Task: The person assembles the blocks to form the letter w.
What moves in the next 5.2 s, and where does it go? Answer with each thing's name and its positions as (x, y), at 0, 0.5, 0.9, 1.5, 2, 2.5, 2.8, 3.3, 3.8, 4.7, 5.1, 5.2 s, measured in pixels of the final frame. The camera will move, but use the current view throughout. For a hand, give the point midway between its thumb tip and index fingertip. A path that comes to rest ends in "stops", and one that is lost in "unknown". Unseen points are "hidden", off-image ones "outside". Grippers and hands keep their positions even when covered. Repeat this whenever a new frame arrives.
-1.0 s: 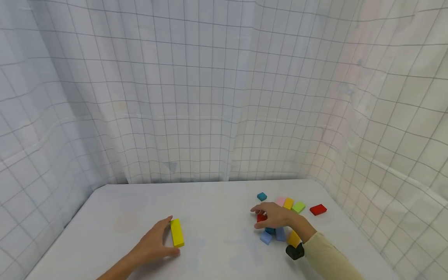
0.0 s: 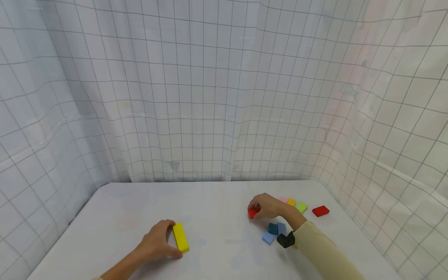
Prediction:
red rectangular block: (253, 212) (224, 206) (203, 213) (189, 218) (190, 217) (187, 216) (185, 216) (184, 216) (181, 216) stops
right hand: (244, 214) (214, 209) (193, 216) (179, 220) (186, 213) (182, 213) (183, 211) (181, 212) (176, 212) (174, 213) stops

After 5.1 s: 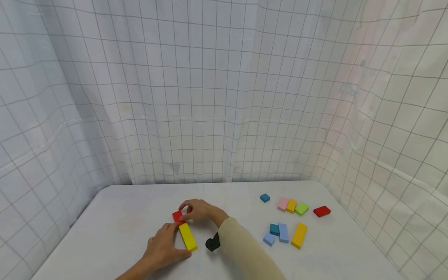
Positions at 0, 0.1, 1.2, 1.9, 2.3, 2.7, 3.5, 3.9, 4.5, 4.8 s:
small light blue square block: (270, 240) (270, 240) (270, 240) (270, 240) (270, 240) (270, 240) (270, 238) (265, 238) (247, 236) (236, 239)
left hand: (178, 239) (178, 240) (179, 239) (180, 227) stops
right hand: (173, 216) (173, 216) (175, 214) (209, 199) (229, 204) (243, 211) (260, 242) (255, 238) (238, 236) (227, 240)

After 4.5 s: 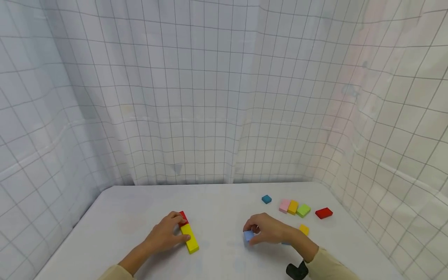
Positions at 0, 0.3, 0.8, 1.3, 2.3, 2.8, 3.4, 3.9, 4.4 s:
small light blue square block: (249, 237) (238, 240) (222, 247) (208, 252) (203, 253) stops
right hand: (239, 237) (228, 241) (212, 248) (199, 254) (195, 253) (195, 253) (212, 243) (235, 234) (258, 228)

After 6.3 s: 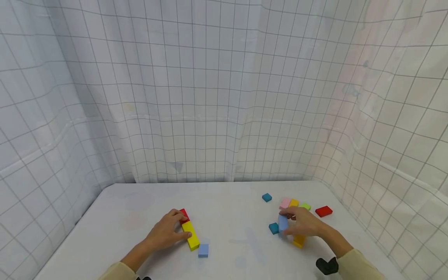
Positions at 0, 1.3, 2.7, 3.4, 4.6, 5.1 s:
long light blue block: (283, 224) (256, 225) (218, 235) (214, 236) stops
right hand: (273, 223) (246, 223) (208, 233) (204, 236) (206, 235) (214, 226)

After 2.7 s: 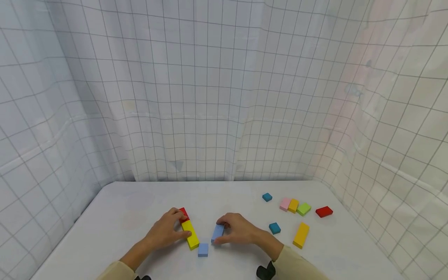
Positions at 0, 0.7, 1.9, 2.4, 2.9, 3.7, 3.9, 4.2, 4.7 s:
right hand: (208, 232) (204, 235) (206, 235) (214, 225) (232, 208) (260, 195) (267, 195) (274, 197) (276, 204)

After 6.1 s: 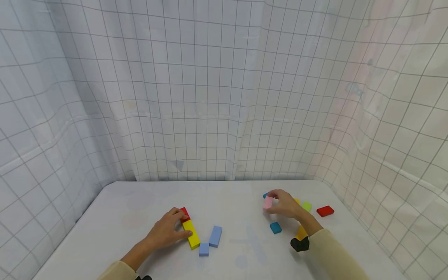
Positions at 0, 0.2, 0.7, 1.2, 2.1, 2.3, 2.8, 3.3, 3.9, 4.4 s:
pink block: (268, 202) (263, 204) (250, 207) (236, 213) (222, 218) stops
right hand: (260, 203) (254, 204) (242, 207) (228, 213) (214, 217) stops

